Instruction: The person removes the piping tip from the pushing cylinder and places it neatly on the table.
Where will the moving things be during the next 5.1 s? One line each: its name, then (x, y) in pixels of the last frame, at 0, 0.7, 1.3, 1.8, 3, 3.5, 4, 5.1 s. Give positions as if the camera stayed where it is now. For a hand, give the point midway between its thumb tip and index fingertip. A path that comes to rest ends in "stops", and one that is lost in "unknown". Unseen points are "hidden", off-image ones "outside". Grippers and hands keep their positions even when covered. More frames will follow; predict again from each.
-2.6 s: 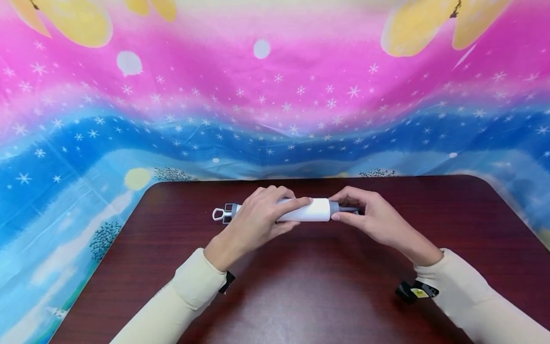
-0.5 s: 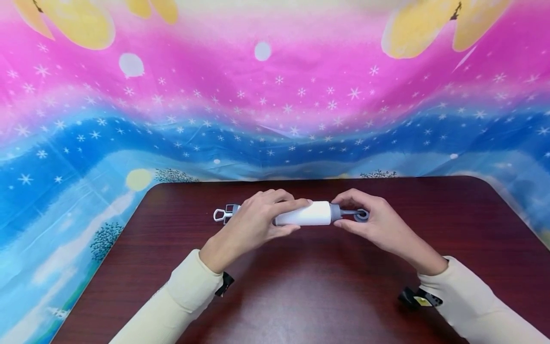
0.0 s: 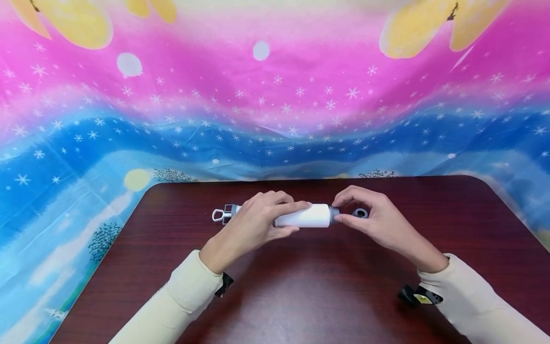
white piping cylinder with plunger: (300, 215) (303, 216) (300, 217) (296, 217) (252, 231) (247, 238) (248, 242) (249, 242)
left hand: (306, 220) (307, 221) (305, 220) (302, 221) (262, 233) (256, 242) stops

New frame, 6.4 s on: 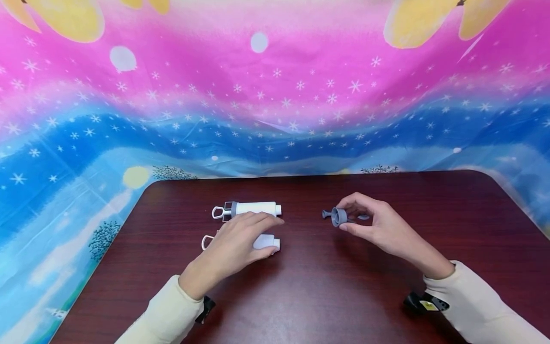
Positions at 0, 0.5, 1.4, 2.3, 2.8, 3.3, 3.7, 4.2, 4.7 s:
grey coupler ring: (339, 217) (336, 218) (333, 220) (330, 223) (328, 223) (326, 222) (326, 222) (328, 225) (329, 227)
long grey piping tip: hidden (348, 221) hidden hidden (338, 225) (338, 226) (338, 226) (337, 227) (332, 229)
left hand: (283, 236) (311, 226) (332, 224) (334, 226) (333, 225) (328, 224) (329, 225) stops
right hand: (340, 218) (339, 219) (336, 222) (336, 222) (340, 226) (344, 228) (346, 229) stops

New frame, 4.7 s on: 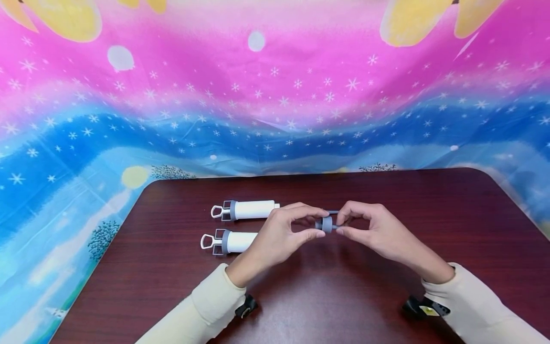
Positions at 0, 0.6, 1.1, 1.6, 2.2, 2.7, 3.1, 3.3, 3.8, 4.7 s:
grey coupler ring: (327, 225) (325, 224) (325, 221) (326, 221) (332, 221) (345, 221) (353, 224) (357, 226) (360, 233) (370, 239)
long grey piping tip: (330, 226) (328, 225) (330, 223) (331, 223) (319, 224) (318, 223) (324, 228) (330, 232) (341, 243) (341, 245)
left hand: (331, 224) (329, 224) (328, 222) (328, 222) (323, 222) (319, 224) (327, 231) (332, 234) (343, 245) (341, 247)
right hand: (341, 230) (338, 227) (333, 225) (330, 225) (336, 223) (348, 223) (356, 226) (359, 227) (362, 233) (371, 239)

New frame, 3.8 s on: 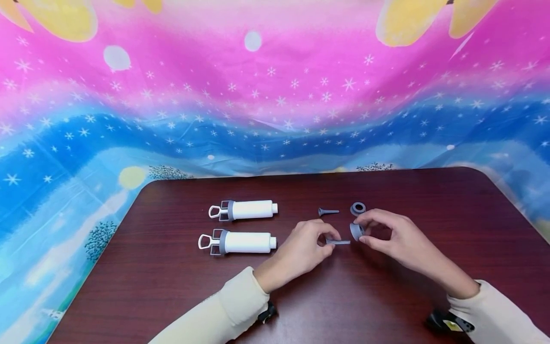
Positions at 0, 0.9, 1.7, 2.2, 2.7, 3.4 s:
grey coupler ring: (357, 232) (367, 239) stops
right hand: (359, 232) (368, 239) (370, 241) stops

